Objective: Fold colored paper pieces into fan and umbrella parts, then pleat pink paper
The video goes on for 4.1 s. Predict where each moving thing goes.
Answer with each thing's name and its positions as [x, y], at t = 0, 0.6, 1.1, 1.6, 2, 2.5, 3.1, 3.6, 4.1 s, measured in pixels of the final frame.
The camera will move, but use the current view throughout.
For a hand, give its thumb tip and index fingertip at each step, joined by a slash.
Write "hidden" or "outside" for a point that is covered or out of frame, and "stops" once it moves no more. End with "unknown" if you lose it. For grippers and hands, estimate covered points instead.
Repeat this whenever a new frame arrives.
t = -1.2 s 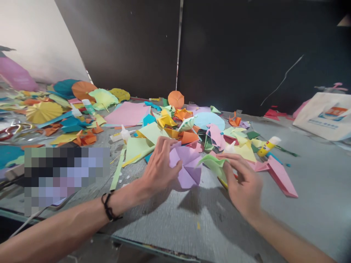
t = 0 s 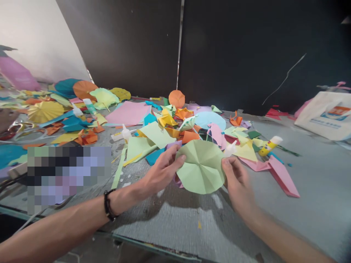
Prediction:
light green creased paper circle: [201, 167] [201, 170] [200, 169] [199, 171] [201, 169] [210, 160] [206, 163] [201, 174] [199, 179]
purple creased paper circle: [178, 180] [178, 180] [178, 180] [178, 180] [178, 180] [186, 174] [188, 189] [188, 195] [188, 195]
left hand: [189, 155]/[188, 158] [190, 156]/[189, 157] [188, 157]/[187, 157] [196, 170]/[187, 159] [170, 143]/[175, 147] [178, 163]/[187, 164] [188, 170]/[198, 171] [197, 172]/[192, 171] [200, 177]/[189, 179]
right hand: [222, 159]/[222, 168] [214, 165]/[209, 162] [215, 166]/[209, 160] [212, 168]/[209, 167] [213, 165]/[209, 164] [222, 159]/[216, 155] [213, 170]/[210, 168] [208, 187]/[203, 172] [209, 176]/[205, 172]

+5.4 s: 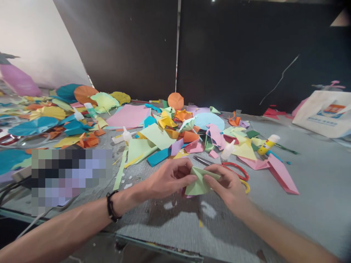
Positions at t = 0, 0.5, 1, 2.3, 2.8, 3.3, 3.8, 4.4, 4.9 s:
light green creased paper circle: [199, 181] [202, 175] [202, 176] [202, 175] [202, 173] [205, 179] [207, 179] [203, 168] [205, 175]
left hand: [201, 177]/[194, 180] [202, 180]/[194, 175] [200, 177]/[197, 177] [201, 175]/[202, 180] [202, 176]/[204, 184] [203, 176]/[206, 185] [205, 182]/[208, 189] [201, 175]/[200, 184] [204, 179]/[203, 190]
right hand: [205, 174]/[203, 175] [204, 176]/[202, 177] [205, 175]/[209, 164] [207, 176]/[203, 173] [207, 175]/[206, 172] [212, 175]/[207, 175] [205, 179]/[206, 178] [207, 171]/[205, 176] [206, 172]/[207, 179]

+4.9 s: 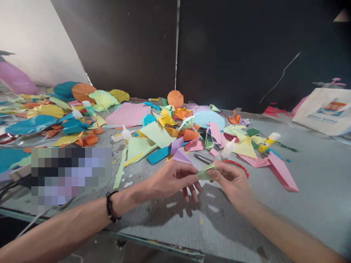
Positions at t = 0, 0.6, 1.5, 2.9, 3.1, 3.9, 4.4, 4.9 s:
light green creased paper circle: [205, 173] [204, 173] [202, 177] [196, 172] [199, 170] [205, 170] stops
left hand: [205, 178]/[203, 188] [203, 176]/[200, 177] [199, 169]/[195, 177] [198, 165]/[201, 176] [199, 162]/[199, 171] [200, 178]/[201, 183] [198, 176]/[195, 180] [206, 178]/[195, 183]
right hand: [207, 170]/[207, 177] [207, 172]/[210, 173] [205, 176]/[207, 179] [209, 184]/[194, 179] [211, 177]/[201, 167] [210, 171]/[207, 164] [207, 171]/[209, 169] [203, 172]/[207, 178]

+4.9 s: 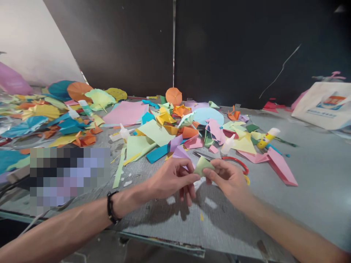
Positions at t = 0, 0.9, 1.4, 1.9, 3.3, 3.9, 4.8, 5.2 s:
left hand: [206, 175]/[194, 180] [202, 174]/[200, 173] [203, 177]/[198, 185] [204, 178]/[196, 185] [199, 166]/[197, 171] [198, 163]/[197, 171] [201, 167]/[200, 170] [199, 166]/[197, 173]
right hand: [203, 170]/[206, 175] [203, 170]/[207, 170] [202, 174]/[205, 171] [200, 172]/[203, 174] [204, 167]/[202, 163] [202, 170]/[198, 163] [201, 172]/[196, 158] [200, 173]/[194, 159]

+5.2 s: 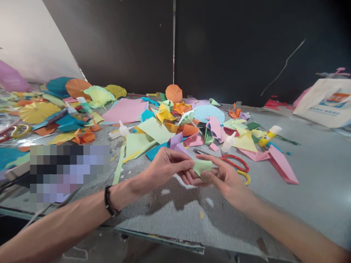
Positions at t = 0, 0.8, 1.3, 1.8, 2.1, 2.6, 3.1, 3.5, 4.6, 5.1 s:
light green creased paper circle: [202, 167] [202, 167] [203, 166] [202, 168] [200, 169] [200, 176] [200, 178] [200, 172] [203, 178] [200, 185]
left hand: [200, 163]/[197, 171] [202, 166]/[198, 171] [201, 163]/[198, 171] [200, 166]/[198, 174] [200, 169]/[198, 174] [204, 178]/[199, 183] [204, 178]/[199, 185] [202, 173]/[193, 181] [195, 180]/[198, 184] [190, 192]/[193, 200]
right hand: [200, 170]/[195, 157] [200, 172]/[197, 172] [201, 172]/[198, 170] [199, 173]/[197, 172] [200, 174]/[199, 168] [201, 173]/[199, 172] [202, 172]/[203, 177] [202, 169]/[203, 171] [204, 175]/[203, 182] [205, 186]/[200, 189]

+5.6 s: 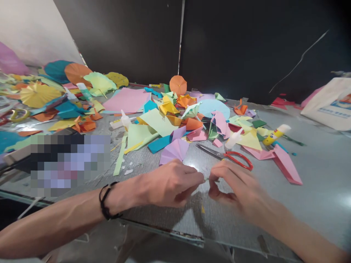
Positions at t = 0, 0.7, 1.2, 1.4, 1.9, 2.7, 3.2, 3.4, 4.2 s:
light green creased paper circle: [207, 180] [205, 180] [204, 180] [204, 180] [208, 174] [207, 174] [209, 171] [209, 173] [206, 168]
left hand: [187, 185]/[192, 195] [200, 181]/[201, 188] [196, 179]/[201, 181] [196, 179]/[201, 181] [191, 172]/[194, 175] [189, 172]/[193, 174] [189, 169]/[191, 169] [190, 169]/[191, 169] [205, 165]/[199, 171]
right hand: [216, 180]/[213, 187] [211, 178]/[209, 180] [212, 176]/[209, 181] [214, 175]/[210, 181] [222, 172]/[217, 176] [221, 173]/[215, 177] [221, 168]/[218, 173] [217, 165]/[217, 173] [207, 168]/[204, 168]

